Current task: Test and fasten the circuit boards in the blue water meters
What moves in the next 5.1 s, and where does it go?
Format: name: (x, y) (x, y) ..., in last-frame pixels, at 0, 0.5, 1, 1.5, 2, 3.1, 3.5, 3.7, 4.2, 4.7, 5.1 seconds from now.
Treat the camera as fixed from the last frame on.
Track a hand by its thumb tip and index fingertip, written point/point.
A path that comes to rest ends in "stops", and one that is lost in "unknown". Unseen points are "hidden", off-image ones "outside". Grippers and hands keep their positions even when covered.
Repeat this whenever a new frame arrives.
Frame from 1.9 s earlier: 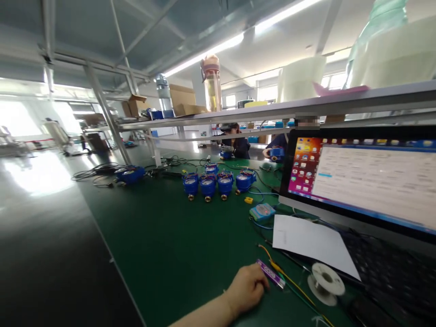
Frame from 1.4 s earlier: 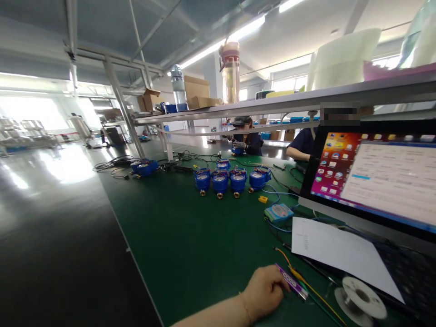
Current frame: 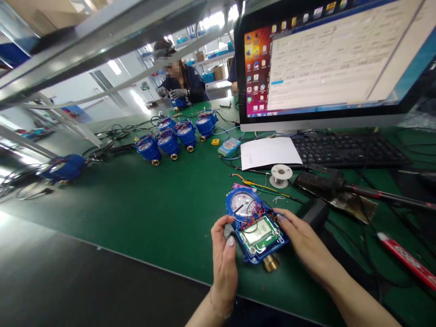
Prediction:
open blue water meter with circuit board: (255, 227) (251, 234) (250, 228) (250, 229) (254, 227) (270, 225) (271, 224) (273, 225) (275, 225) (277, 221) (277, 221)
red lighter: (407, 260) (407, 260) (407, 260) (407, 260) hidden (304, 200) (304, 194) (308, 197) (312, 201) (337, 223) (319, 229)
left hand: (227, 233)/(225, 217) (231, 209)/(234, 212) (233, 218)/(233, 222) (242, 213)/(242, 215) (243, 219)/(228, 203) (269, 206)/(267, 211) (272, 206)/(272, 212) (274, 205)/(273, 213) (283, 206)/(280, 205) (273, 210)/(267, 201) (274, 211)/(257, 188)
right hand: (277, 215)/(268, 211) (239, 206)/(235, 204) (249, 203)/(249, 208) (252, 206)/(252, 212) (330, 212)/(323, 207) (292, 206)/(296, 208) (287, 203)/(289, 208) (289, 204)/(288, 210) (292, 207)/(290, 208) (333, 208)/(314, 216) (303, 201)/(323, 236)

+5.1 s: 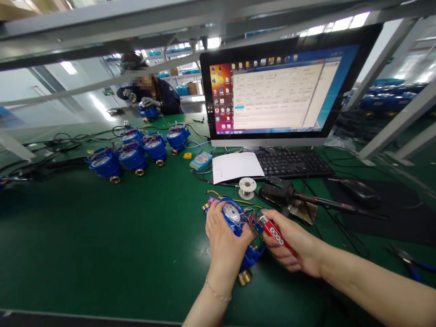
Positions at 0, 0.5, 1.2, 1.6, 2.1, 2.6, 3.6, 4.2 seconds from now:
open blue water meter with circuit board: (244, 233) (242, 232) (219, 240) (216, 239) stops
red lighter: (276, 235) (289, 223) (245, 262) (237, 264) (244, 266) (241, 258) (240, 263) (238, 259)
left hand: (240, 223)/(224, 203) (240, 230)/(222, 201) (214, 242)/(237, 208) (203, 245)/(221, 206) (178, 278)/(172, 244) (218, 288)/(219, 284) (216, 272)/(217, 275) (216, 272)/(217, 275)
right hand: (263, 211)/(277, 242) (272, 203)/(290, 232) (238, 238)/(253, 271) (233, 240)/(244, 270) (235, 242)/(249, 271) (233, 234)/(250, 265) (234, 241)/(250, 270) (231, 237)/(246, 264)

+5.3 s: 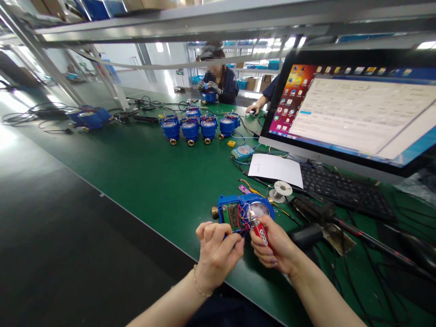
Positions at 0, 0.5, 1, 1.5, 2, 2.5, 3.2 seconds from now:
red lighter: (260, 233) (260, 234) (263, 241) (262, 239) (261, 237) (279, 232) (266, 235)
left hand: (240, 237)/(240, 240) (240, 236)/(240, 240) (241, 236)/(241, 240) (241, 236)/(241, 240) (241, 236)/(241, 239) (243, 232)/(241, 235) (252, 212)/(250, 211)
right hand: (255, 219)/(263, 243) (255, 217)/(263, 244) (256, 224)/(266, 250) (257, 222)/(267, 250) (255, 223)/(264, 247) (260, 224)/(263, 235) (253, 224)/(249, 231)

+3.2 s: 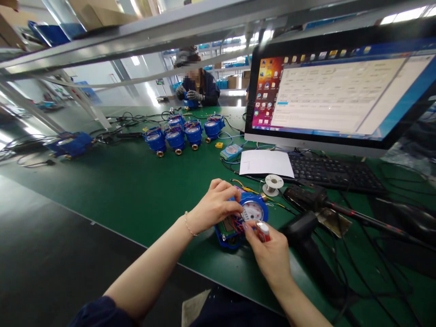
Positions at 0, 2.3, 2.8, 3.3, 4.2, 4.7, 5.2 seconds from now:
red lighter: (263, 233) hidden (429, 287) (429, 287) hidden hidden hidden
yellow and green test cable: (247, 188) (247, 188) (247, 188) (246, 189) (199, 240) (251, 272) (245, 263)
left hand: (243, 213)/(242, 212) (231, 253)/(221, 200) (214, 230)/(204, 201) (236, 183)/(235, 179) (202, 197)/(205, 196) (238, 251)/(244, 252) (235, 241)/(240, 243)

